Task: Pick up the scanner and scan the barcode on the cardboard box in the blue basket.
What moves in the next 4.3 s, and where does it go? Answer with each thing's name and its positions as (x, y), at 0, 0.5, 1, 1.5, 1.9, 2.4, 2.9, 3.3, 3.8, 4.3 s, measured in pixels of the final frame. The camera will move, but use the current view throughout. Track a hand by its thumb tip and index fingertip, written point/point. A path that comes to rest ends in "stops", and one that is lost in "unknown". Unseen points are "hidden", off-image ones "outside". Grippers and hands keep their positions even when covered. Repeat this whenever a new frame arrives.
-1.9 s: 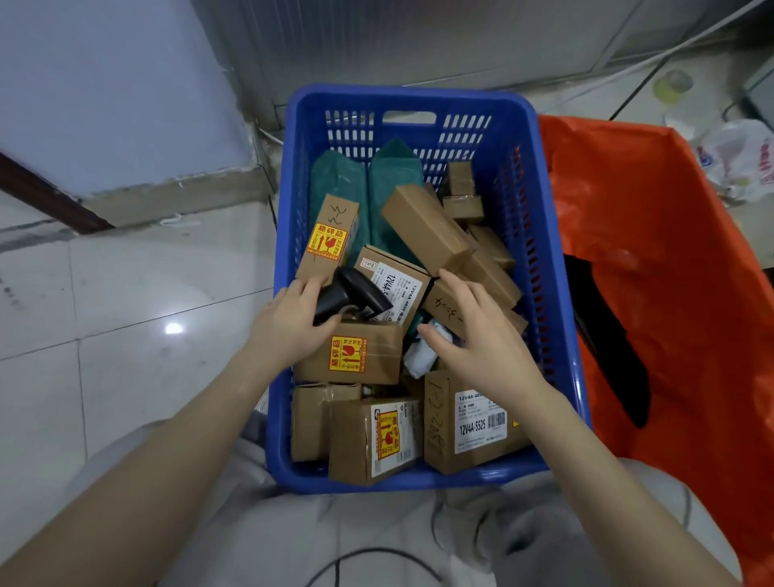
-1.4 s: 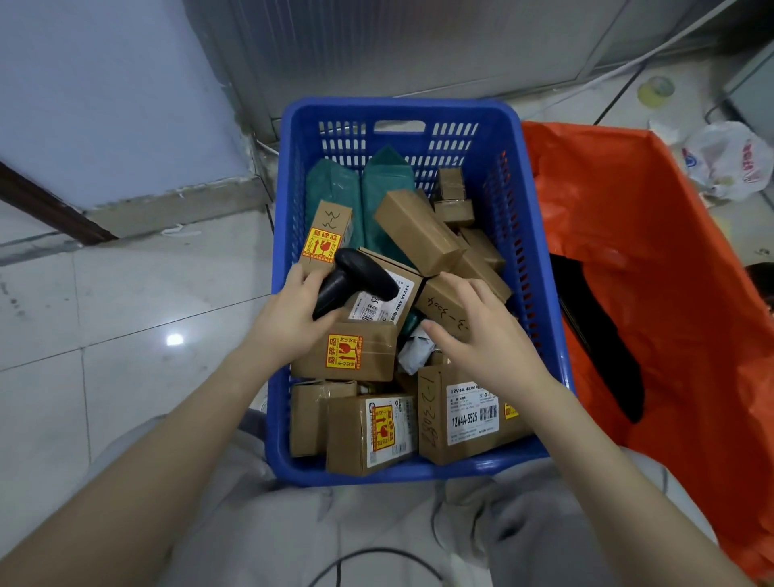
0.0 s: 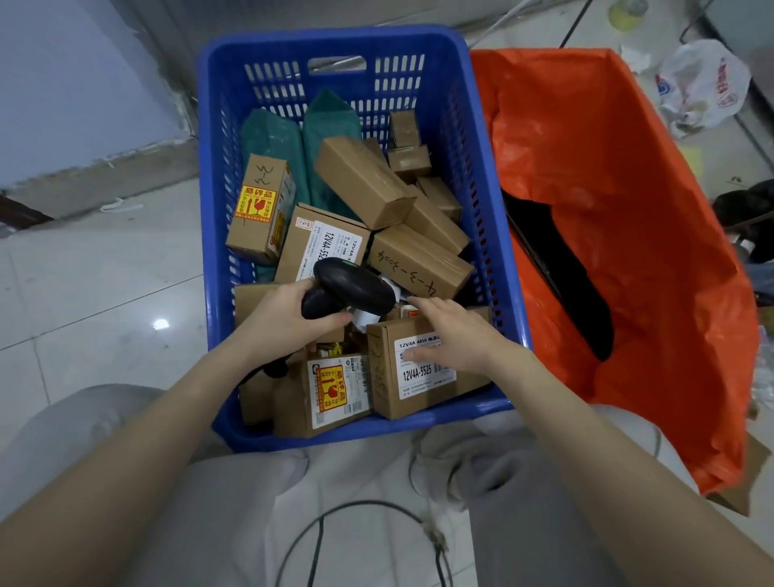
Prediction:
black handheld barcode scanner: (336, 290) (327, 280) (268, 207) (266, 289) (307, 314) (336, 295) (333, 285) (337, 293) (325, 277) (266, 230)
large flat cardboard box labeled 12V4A-5525: (429, 361) (429, 366) (452, 311) (497, 367) (510, 347) (492, 303) (482, 302) (480, 307) (477, 305) (454, 277)
left hand: (351, 313)/(345, 289) (342, 298)/(333, 276) (312, 241)/(292, 236) (311, 335)/(286, 308) (348, 362)/(341, 332) (360, 337)/(359, 300) (352, 326)/(349, 304) (355, 328)/(358, 302) (351, 311)/(346, 284) (300, 255)/(287, 239)
right hand: (401, 352)/(404, 290) (419, 363)/(401, 304) (425, 281)/(459, 249) (531, 263)/(527, 265) (545, 240)/(558, 222) (521, 180)/(527, 179) (507, 182)/(517, 185) (504, 191)/(511, 195) (501, 199)/(509, 198) (486, 203)/(506, 207)

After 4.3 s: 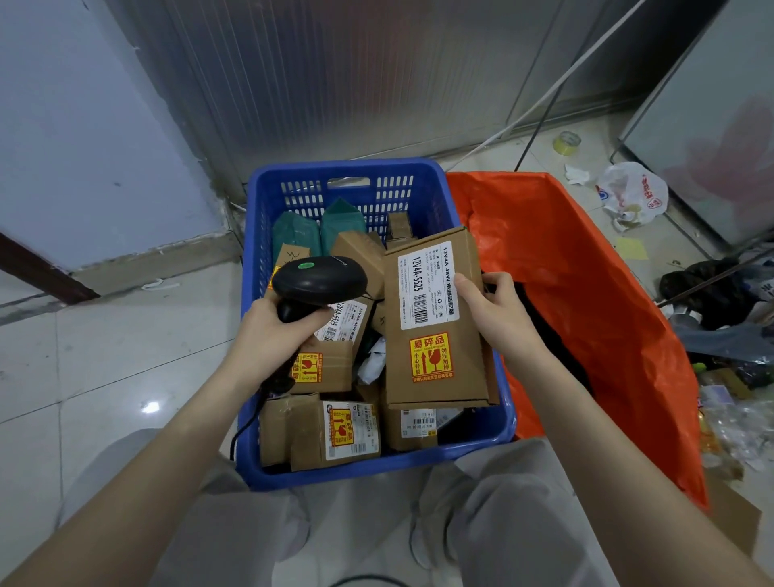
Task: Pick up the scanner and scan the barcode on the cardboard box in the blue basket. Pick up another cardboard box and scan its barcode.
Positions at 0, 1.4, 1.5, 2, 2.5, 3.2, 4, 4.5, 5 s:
black handheld barcode scanner: (307, 290) (310, 291) (310, 288) (307, 255) (309, 254) (304, 245) (292, 219) (291, 226) (302, 236)
large flat cardboard box labeled 12V4A-5525: (435, 321) (400, 374) stops
oblong cardboard box with white label and handwritten 4003: (362, 257) (362, 257) (362, 257) (362, 257) (360, 244) (362, 220) (402, 205) (395, 272) (407, 227)
left hand: (330, 306)/(319, 297) (333, 303)/(328, 295) (333, 300)/(325, 290) (328, 268)/(324, 269) (328, 261)/(321, 269) (324, 254)/(315, 258) (334, 237)/(317, 223) (336, 251)/(326, 230) (345, 263)/(327, 236)
right hand: (454, 272)/(471, 276) (412, 335)/(415, 329) (413, 334)/(421, 323) (380, 273)/(402, 240) (359, 291)/(378, 247) (365, 263)/(389, 231) (450, 238)/(428, 238) (455, 252)/(417, 248) (426, 286)/(472, 212)

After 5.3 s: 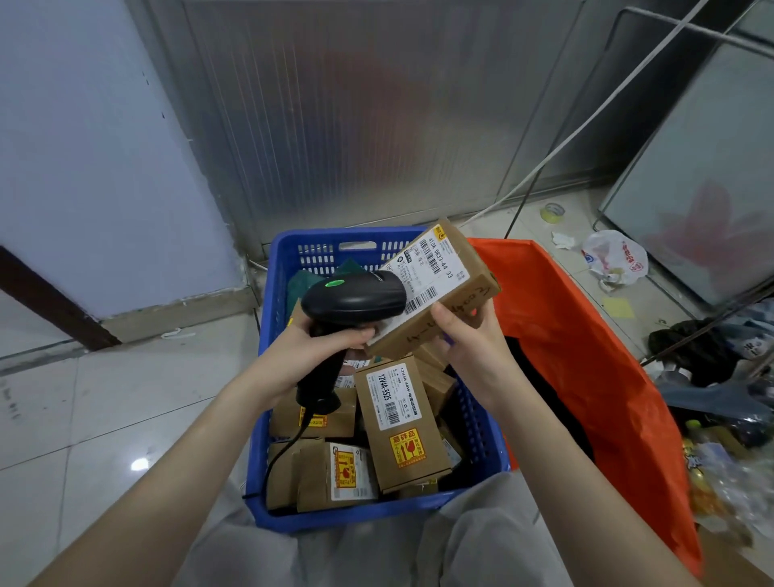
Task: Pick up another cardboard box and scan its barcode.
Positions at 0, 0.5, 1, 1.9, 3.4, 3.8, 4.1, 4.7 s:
black handheld barcode scanner: (339, 310) (335, 301) (329, 297) (331, 302) (315, 303) (309, 301) (298, 302) (307, 308)
oblong cardboard box with white label and handwritten 4003: (428, 288) (431, 296) (414, 320) (415, 319) (381, 324) (377, 319) (386, 307) (378, 324)
left hand: (380, 341)/(360, 305) (362, 317)/(353, 307) (357, 311)/(347, 308) (359, 320)/(347, 317) (345, 312)/(340, 309) (335, 313)/(332, 311) (321, 311)/(320, 307) (324, 316)/(317, 313)
right hand: (425, 308)/(441, 277) (437, 287)/(447, 266) (413, 310)/(424, 285) (411, 307)/(424, 285) (394, 307)/(394, 311) (378, 320)/(402, 302) (388, 305)/(409, 307) (387, 308)/(394, 310)

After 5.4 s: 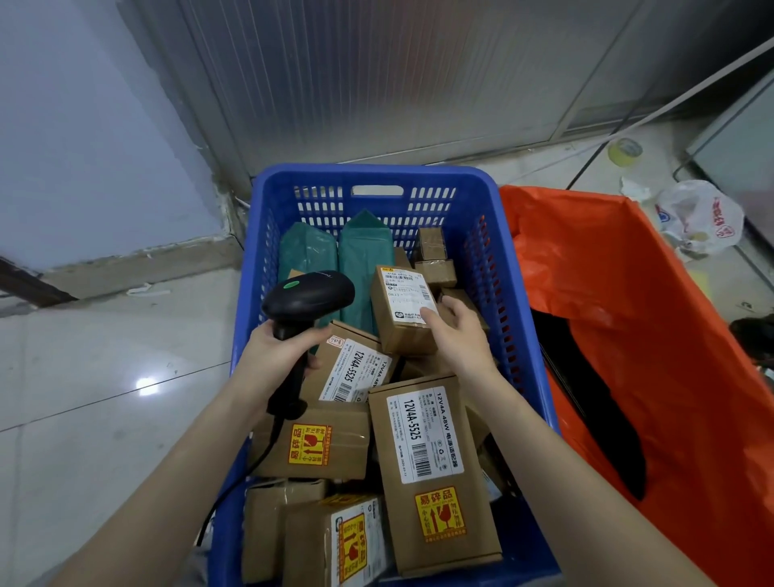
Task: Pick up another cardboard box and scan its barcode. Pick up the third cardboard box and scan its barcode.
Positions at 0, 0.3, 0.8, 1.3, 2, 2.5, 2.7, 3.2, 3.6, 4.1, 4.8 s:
black handheld barcode scanner: (301, 310) (286, 316) (230, 379) (216, 387) (233, 378) (222, 360) (213, 338) (247, 324) (302, 365) (310, 368) (312, 354)
taped cardboard box with fragile stickers on two sides: (311, 442) (311, 442) (311, 442) (311, 442) (310, 438) (308, 402) (327, 371) (427, 329) (456, 358) (438, 393) (440, 380)
left hand: (331, 326)/(319, 320) (318, 338)/(311, 342) (261, 405)/(262, 395) (248, 406)/(251, 391) (263, 395)/(264, 385) (258, 375)/(257, 365) (252, 362)/(254, 341) (329, 375)/(325, 338) (392, 460)/(356, 358) (413, 452)/(377, 368) (380, 414)/(352, 354)
right hand: (424, 304)/(443, 291) (412, 304)/(427, 277) (323, 390)/(341, 335) (300, 446)/(321, 376) (311, 462)/(316, 385) (299, 413)/(331, 357) (317, 382)/(353, 336) (480, 368)/(454, 325) (501, 397)/(456, 355) (543, 387)/(437, 351) (440, 436)/(428, 359)

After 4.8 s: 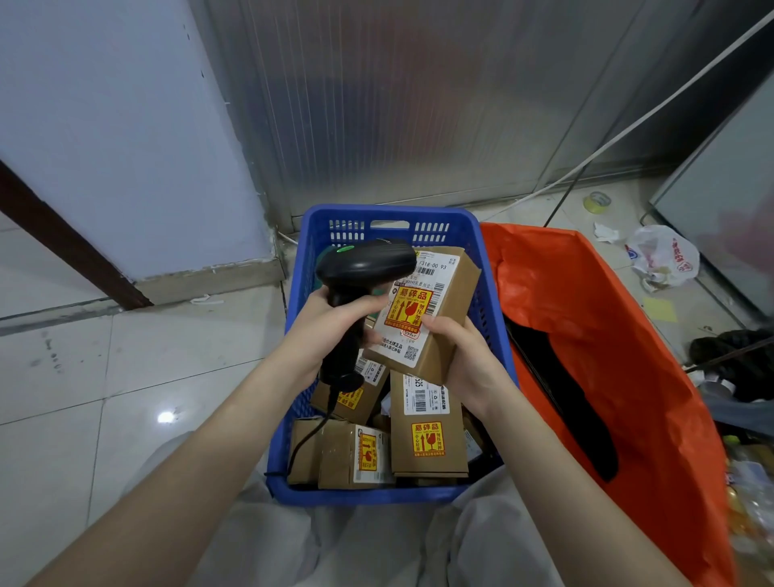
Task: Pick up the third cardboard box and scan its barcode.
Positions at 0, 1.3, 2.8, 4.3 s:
black handheld barcode scanner: (357, 278) (359, 287) (332, 289) (286, 321)
taped cardboard box with fragile stickers on two sides: (422, 312) (436, 308) (413, 311) (344, 370)
left hand: (388, 300)/(374, 287) (386, 305)/(377, 305) (363, 301)/(360, 304) (306, 326)/(308, 325)
right hand: (417, 322)/(416, 302) (417, 326)/(434, 294) (422, 322)/(418, 311) (361, 377)/(380, 357)

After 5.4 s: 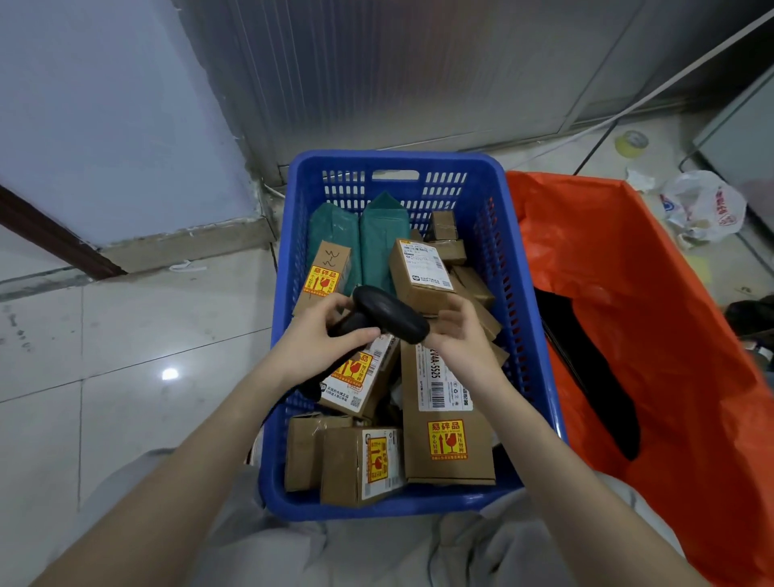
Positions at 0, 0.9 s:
black handheld barcode scanner: (375, 315) (382, 332)
left hand: (374, 327)/(365, 308) (368, 356)/(370, 314)
right hand: (416, 335)/(444, 292) (389, 336)/(401, 313)

